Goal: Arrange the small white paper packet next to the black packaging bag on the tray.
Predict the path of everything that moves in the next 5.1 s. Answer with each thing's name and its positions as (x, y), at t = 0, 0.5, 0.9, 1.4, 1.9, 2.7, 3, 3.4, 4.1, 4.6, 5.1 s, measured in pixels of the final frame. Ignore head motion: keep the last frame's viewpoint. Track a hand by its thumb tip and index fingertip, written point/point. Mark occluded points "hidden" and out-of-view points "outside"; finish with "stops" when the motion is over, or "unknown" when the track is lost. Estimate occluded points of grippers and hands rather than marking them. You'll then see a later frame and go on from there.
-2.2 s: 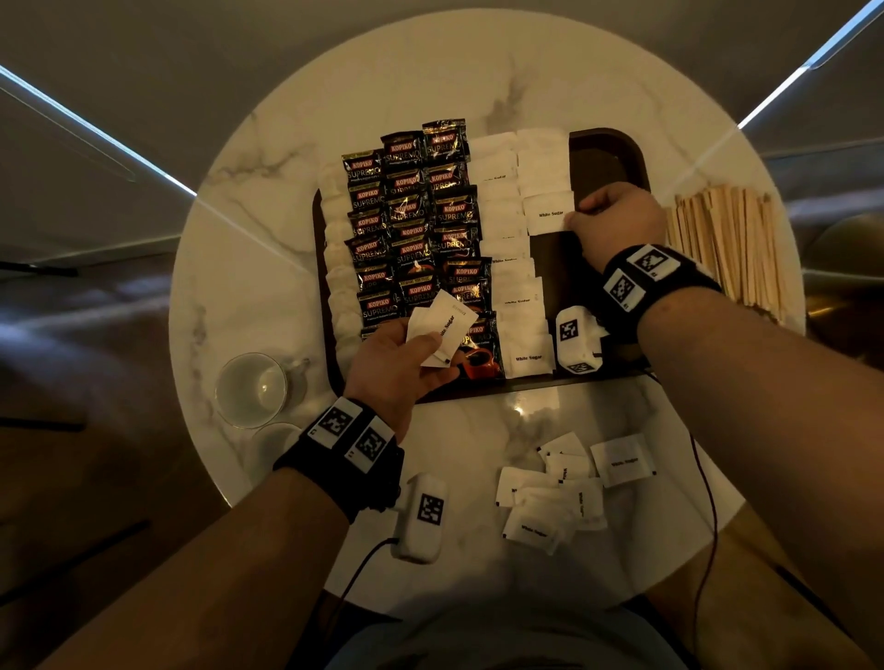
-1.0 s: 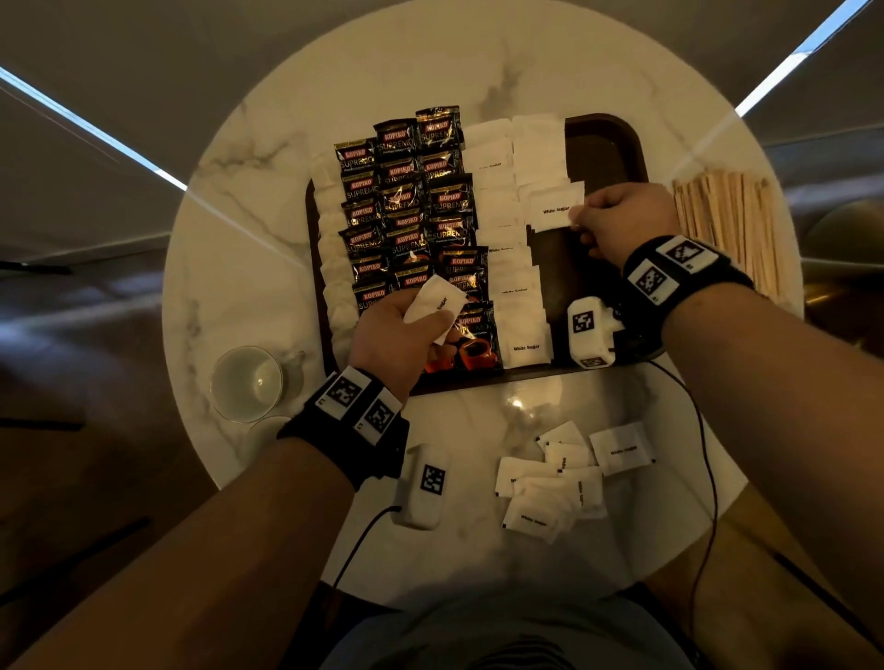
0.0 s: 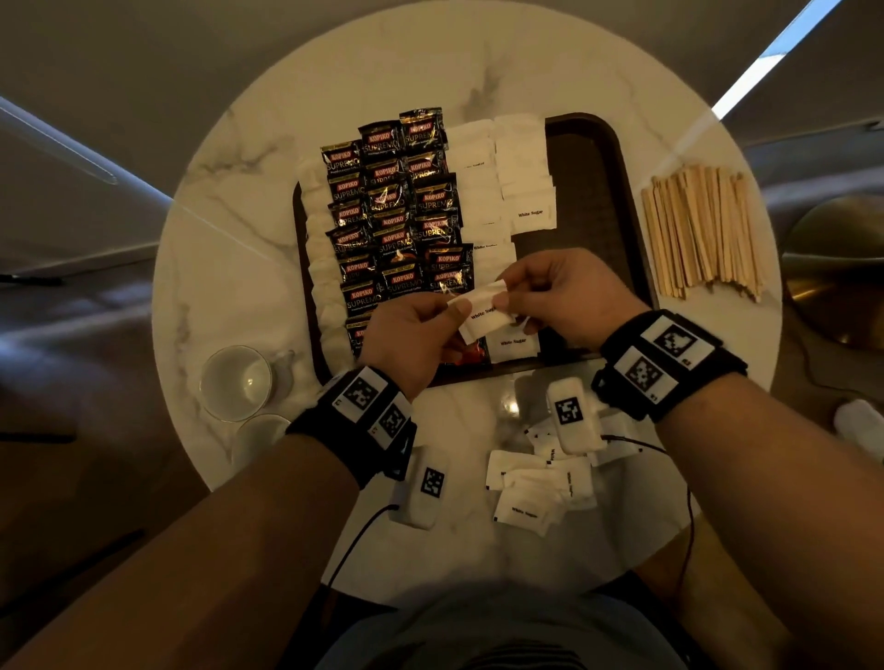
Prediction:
white sugar packet: (482, 311) (539, 220) (532, 225) (537, 227) (537, 227) (537, 227) (537, 227) (537, 227) hidden hidden hidden
bunch of white sugar packets: (539, 483) (539, 483) (539, 483) (539, 483) (576, 469) (499, 427) (428, 352) (420, 340) (438, 332) (442, 335) (448, 317)
white sugar packet: (616, 437) (616, 437) (616, 437) (616, 437) (612, 449) (570, 426) (503, 430) (482, 363) (544, 241) stops
white sugar packet: hidden hidden hidden hidden hidden hidden hidden hidden hidden (468, 338) (498, 331)
left hand: (462, 302)/(470, 304) (464, 367)/(476, 352) (467, 370)/(475, 363) (487, 395)/(487, 360) (548, 510)/(568, 399) (527, 450)/(495, 413) (447, 346)/(441, 321) (435, 345)/(432, 317) (448, 348)/(444, 320) (454, 354)/(448, 327) (476, 324)/(464, 313)
right hand: (498, 300)/(497, 291) (560, 210)/(560, 201) (554, 215)/(563, 197) (557, 304)/(555, 289) (620, 451)/(603, 413) (582, 413)/(578, 403) (509, 410)/(496, 404) (496, 346)/(494, 344) (551, 233)/(560, 226) (556, 228)/(570, 215) (491, 319)/(485, 302)

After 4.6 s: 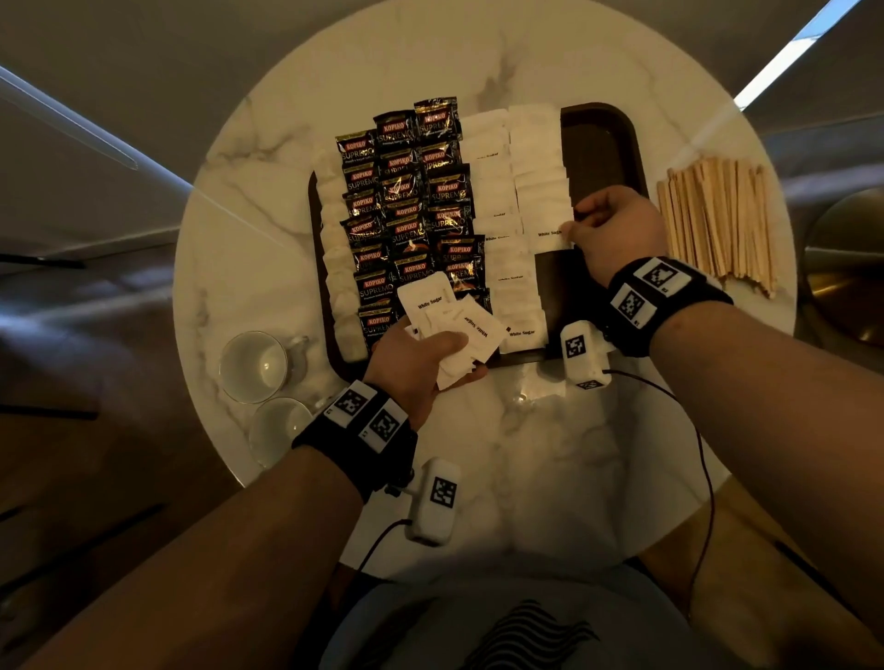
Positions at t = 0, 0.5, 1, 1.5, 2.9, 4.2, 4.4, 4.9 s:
bunch of white sugar packets: (450, 325) (456, 308) (442, 300) (438, 314) (455, 326) (457, 338) (460, 335) (452, 347)
white sugar packet: (475, 329) (505, 322) (570, 251) (554, 250) (556, 259) hidden hidden hidden
white sugar packet: hidden (444, 286) (448, 271) (444, 289) (512, 318) (561, 266) stops
white sugar packet: hidden hidden hidden hidden hidden (496, 339) (500, 329) (572, 286)
left hand: (462, 344)/(456, 317) (483, 315)/(472, 304) (452, 316)/(451, 306) (448, 330)/(447, 319) (490, 329)/(482, 314) (493, 343)/(473, 318) (500, 349)/(477, 319) (449, 366)/(459, 324)
right hand: (566, 221)/(581, 208) (498, 310)/(493, 294) (587, 241)/(586, 235) (566, 241)/(579, 238) (530, 317)/(530, 304) (506, 319)/(506, 317) (521, 319)/(521, 314) (588, 286)/(592, 282)

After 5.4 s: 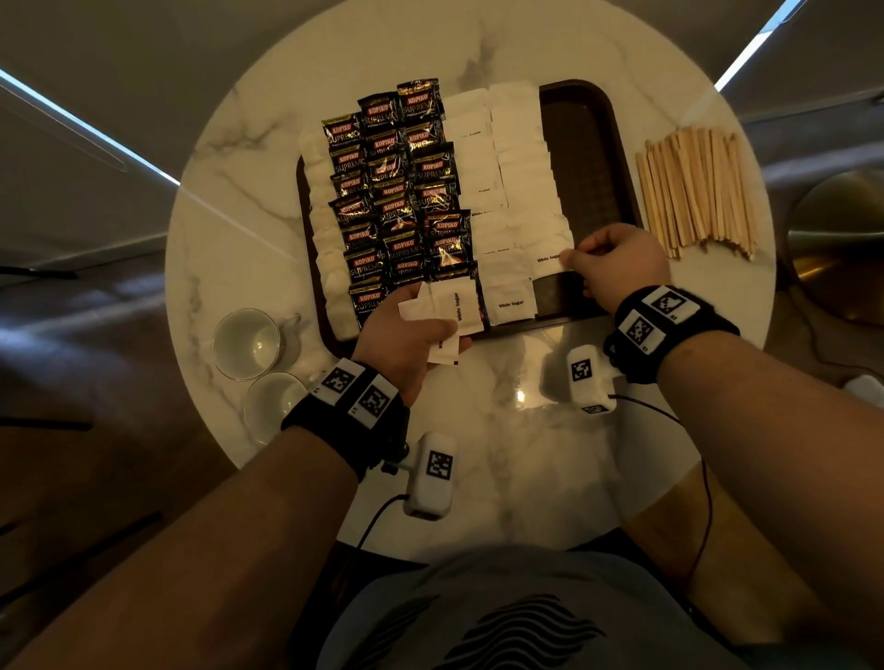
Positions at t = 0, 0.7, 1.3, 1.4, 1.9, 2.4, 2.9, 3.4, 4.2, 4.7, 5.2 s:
bunch of white sugar packets: (438, 318) (445, 311) (449, 329) (452, 329) (465, 311) (478, 296) (458, 309) (459, 318) (479, 304) hidden hidden
white sugar packet: (457, 305) (520, 291) (555, 270) (554, 272) (553, 252) hidden hidden hidden hidden hidden hidden
white sugar packet: hidden hidden hidden hidden (495, 326) (515, 304) (562, 287) (556, 293) hidden hidden hidden
white sugar packet: hidden hidden hidden hidden hidden hidden hidden (470, 322) (552, 285) (559, 294) (558, 287)
white sugar packet: hidden hidden hidden hidden hidden hidden hidden hidden hidden (466, 326) (518, 329)
left hand: (454, 333)/(444, 296) (476, 313)/(462, 302) (455, 330)/(444, 304) (458, 325)/(444, 304) (488, 323)/(469, 295) (504, 321)/(484, 286) (459, 314)/(457, 293) (466, 329)/(457, 300) (500, 321)/(490, 302) (458, 317)/(464, 312) (497, 333)/(501, 325)
right hand: (563, 250)/(579, 253) (537, 273)/(533, 272) (571, 265)/(575, 269) (570, 267)/(575, 272) (504, 307)/(509, 299) (534, 294)/(530, 299) (581, 272)/(580, 265) (576, 284)/(579, 266) (568, 280)/(566, 269) (576, 292)/(587, 278) (534, 297)/(523, 314)

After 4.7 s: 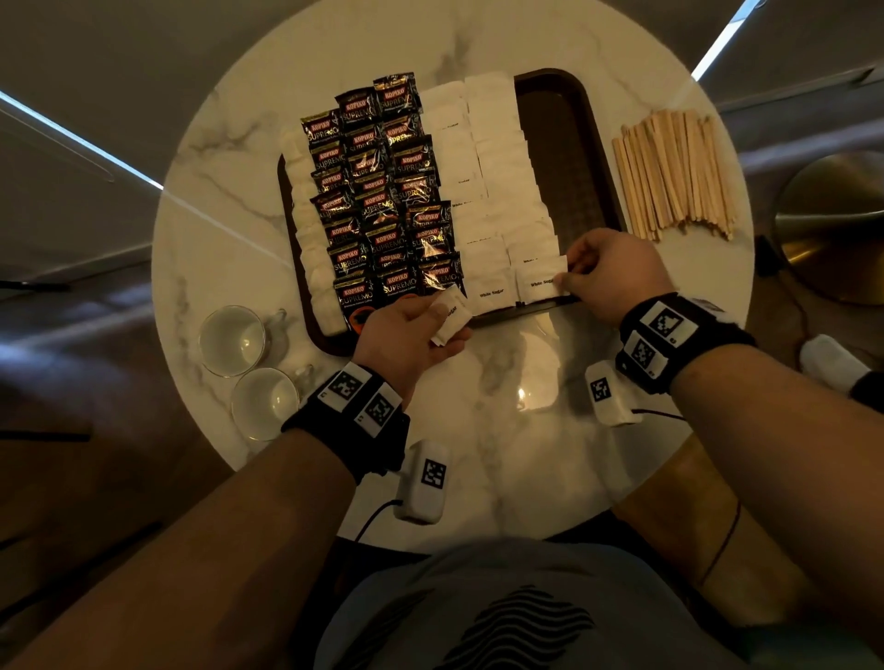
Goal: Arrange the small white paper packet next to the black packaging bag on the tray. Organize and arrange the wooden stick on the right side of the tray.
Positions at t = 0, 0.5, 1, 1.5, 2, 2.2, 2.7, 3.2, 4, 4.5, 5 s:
white sugar packet: (449, 315) (500, 315) (505, 294) (497, 291) (529, 281) stops
bundle of wooden stir sticks: (674, 175) (674, 175) (674, 175) (674, 175) (674, 175) (674, 175) (674, 175) (669, 147) (682, 170) (714, 161) (595, 214)
left hand: (440, 306)/(447, 300) (479, 319)/(481, 311) (478, 300)/(478, 292) (487, 310)/(483, 291) (485, 351)/(477, 332) (490, 347)/(483, 333) (644, 251)/(621, 211) (696, 196)/(652, 152) (673, 221)/(654, 170) (677, 159)/(637, 156) (640, 150)/(649, 155)
right hand: (557, 277)/(568, 262) (513, 282)/(504, 300) (528, 284)/(525, 294) (513, 288)/(527, 298) (649, 322)/(660, 339) (704, 326)/(719, 335) (720, 188)/(747, 170) (654, 177)/(709, 134) (674, 190)/(690, 184) (704, 178)/(694, 170) (624, 215)/(569, 245)

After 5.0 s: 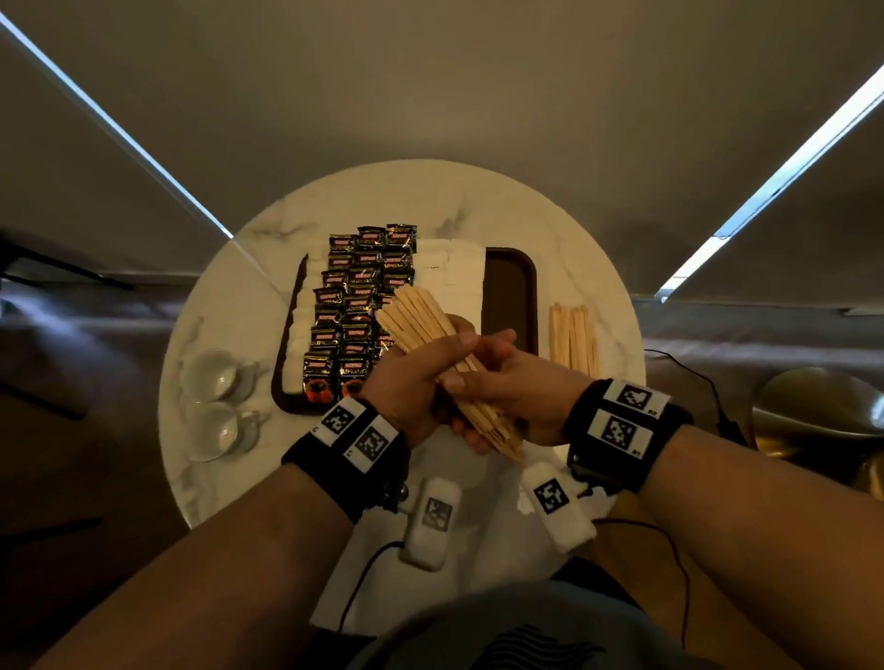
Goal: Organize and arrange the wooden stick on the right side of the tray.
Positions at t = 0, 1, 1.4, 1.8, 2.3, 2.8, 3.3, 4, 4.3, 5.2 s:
bundle of wooden stir sticks: (446, 367) (373, 344) (381, 328) (391, 308) (399, 322) (414, 324) (436, 335) (413, 336) (399, 327) (419, 330)
left hand: (473, 337)/(475, 342) (399, 304)/(400, 315) (410, 298)/(410, 305) (427, 306)/(404, 293) (438, 332)/(409, 289) (457, 326)/(425, 299) (478, 346)/(459, 331) (436, 350)/(435, 347) (426, 315)/(423, 327) (460, 342)/(453, 328)
right hand: (442, 375)/(428, 382) (467, 257)/(424, 262) (447, 244)/(405, 265) (421, 335)/(389, 350) (417, 307)/(384, 326) (425, 333)/(390, 345) (448, 348)/(410, 340) (393, 312)/(377, 259) (449, 264)/(422, 296) (443, 323)/(403, 328)

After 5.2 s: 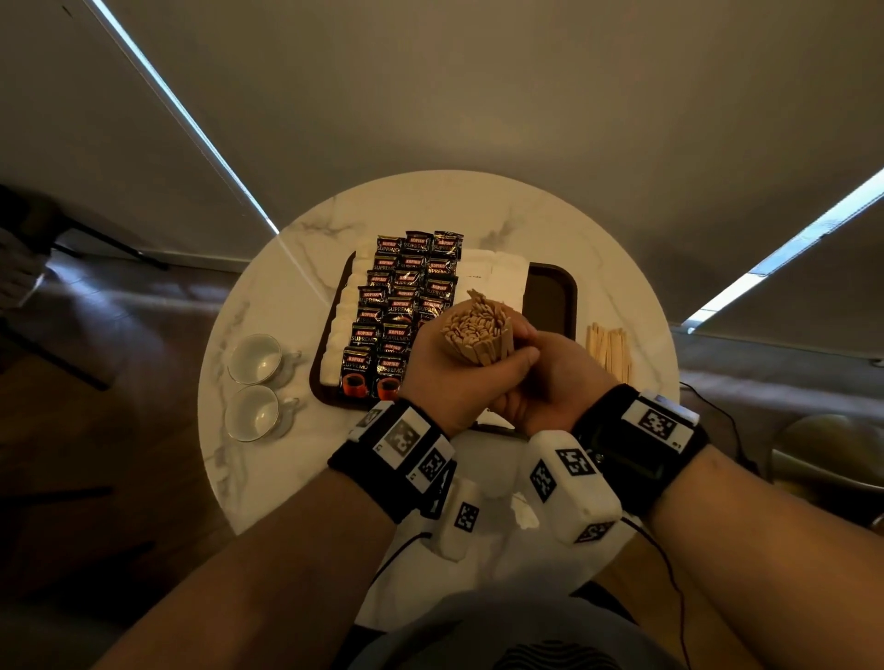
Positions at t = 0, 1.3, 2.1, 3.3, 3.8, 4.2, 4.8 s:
bundle of wooden stir sticks: (479, 336) (542, 316) (556, 310) (549, 309) stops
left hand: (522, 352)/(519, 337) (558, 323)/(547, 320) (565, 301)/(545, 304) (546, 355)/(530, 292) (558, 358)/(552, 300) (560, 359)/(550, 308) (570, 423)/(568, 395)
right hand: (501, 332)/(464, 333) (575, 299)/(565, 312) (567, 294)/(564, 305) (559, 293)/(561, 291) (582, 292)/(573, 280) (570, 294)/(562, 284) (573, 366)/(630, 348)

